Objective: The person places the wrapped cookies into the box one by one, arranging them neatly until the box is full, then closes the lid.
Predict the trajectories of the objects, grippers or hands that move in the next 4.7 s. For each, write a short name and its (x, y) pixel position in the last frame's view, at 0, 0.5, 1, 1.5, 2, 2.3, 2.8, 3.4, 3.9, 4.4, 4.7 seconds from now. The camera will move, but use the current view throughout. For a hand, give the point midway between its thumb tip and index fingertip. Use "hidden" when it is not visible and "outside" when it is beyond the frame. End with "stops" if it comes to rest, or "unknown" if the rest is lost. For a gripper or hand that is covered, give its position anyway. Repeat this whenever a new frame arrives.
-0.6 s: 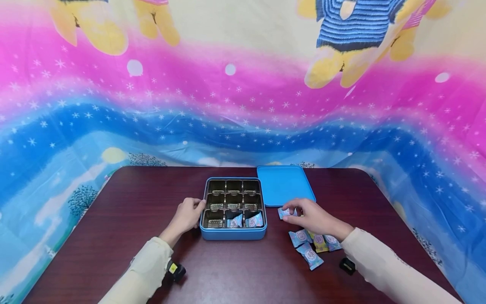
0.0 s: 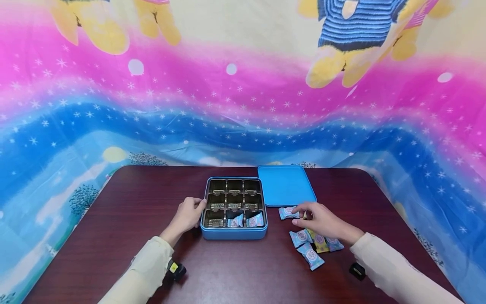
blue wrapped cookie: (301, 238) (301, 238) (301, 238) (301, 238) (298, 234) (296, 233) (296, 233) (295, 231) (296, 230) stops
right hand: (295, 219) (301, 224) (304, 232) (308, 237) (305, 234) (303, 234) (304, 234) (302, 232) (302, 231) stops

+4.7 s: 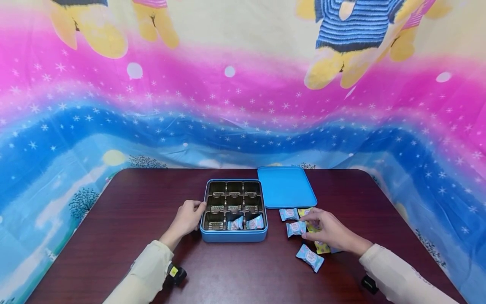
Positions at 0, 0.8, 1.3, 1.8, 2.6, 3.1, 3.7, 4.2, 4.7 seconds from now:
blue wrapped cookie: (296, 228) (294, 225) (290, 222) (286, 220) (277, 219) (275, 216) (265, 216) (256, 216) (249, 216)
right hand: (303, 230) (300, 225) (296, 223) (293, 220) (282, 219) (279, 217) (270, 217) (261, 216) (253, 217)

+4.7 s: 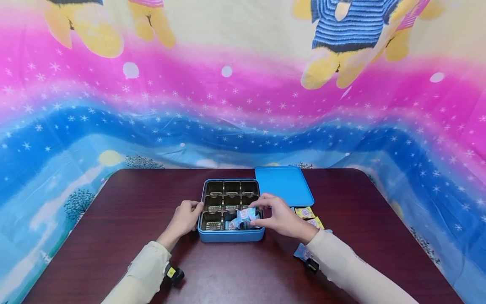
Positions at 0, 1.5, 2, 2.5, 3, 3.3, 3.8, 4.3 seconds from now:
blue wrapped cookie: (246, 215) (226, 217) (219, 219) (214, 219) (211, 222) stops
right hand: (251, 216) (230, 218) (221, 220) (215, 219) (213, 223) (212, 222) (213, 222) (216, 219)

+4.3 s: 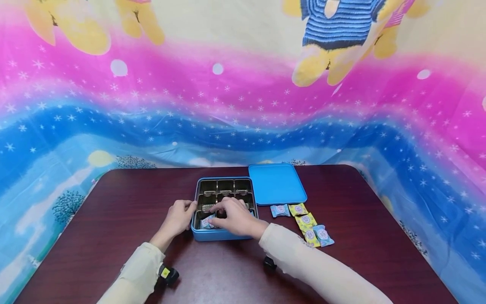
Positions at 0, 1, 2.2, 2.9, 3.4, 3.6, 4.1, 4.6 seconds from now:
right hand: (210, 218) (225, 215) (256, 210) (277, 210) (289, 215) (294, 218) (303, 223) (312, 236)

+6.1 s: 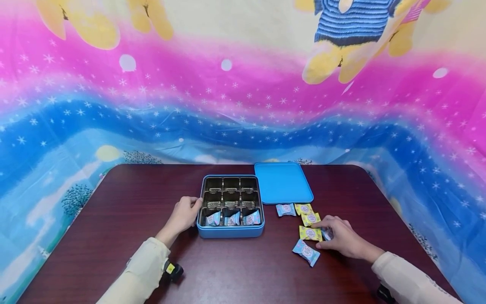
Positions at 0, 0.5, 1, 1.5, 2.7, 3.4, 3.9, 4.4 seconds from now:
yellow wrapped cookie: (311, 234) (311, 235) (311, 231) (305, 225) (286, 210) (280, 205) (275, 201) (268, 200)
right hand: (314, 237) (316, 238) (314, 232) (310, 227) (291, 212) (285, 207) (280, 204) (274, 201)

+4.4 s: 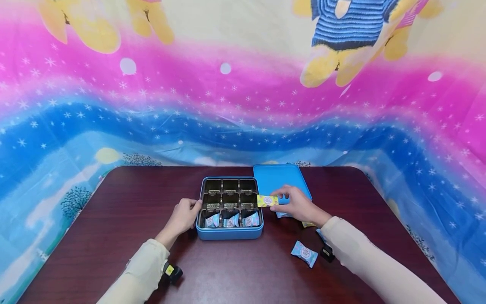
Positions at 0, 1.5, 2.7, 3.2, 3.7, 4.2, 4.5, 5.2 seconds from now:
yellow wrapped cookie: (267, 201) (251, 200) (249, 202) stops
right hand: (272, 203) (254, 201) (252, 203) (251, 203) (252, 201) (255, 198) (258, 197) (267, 199)

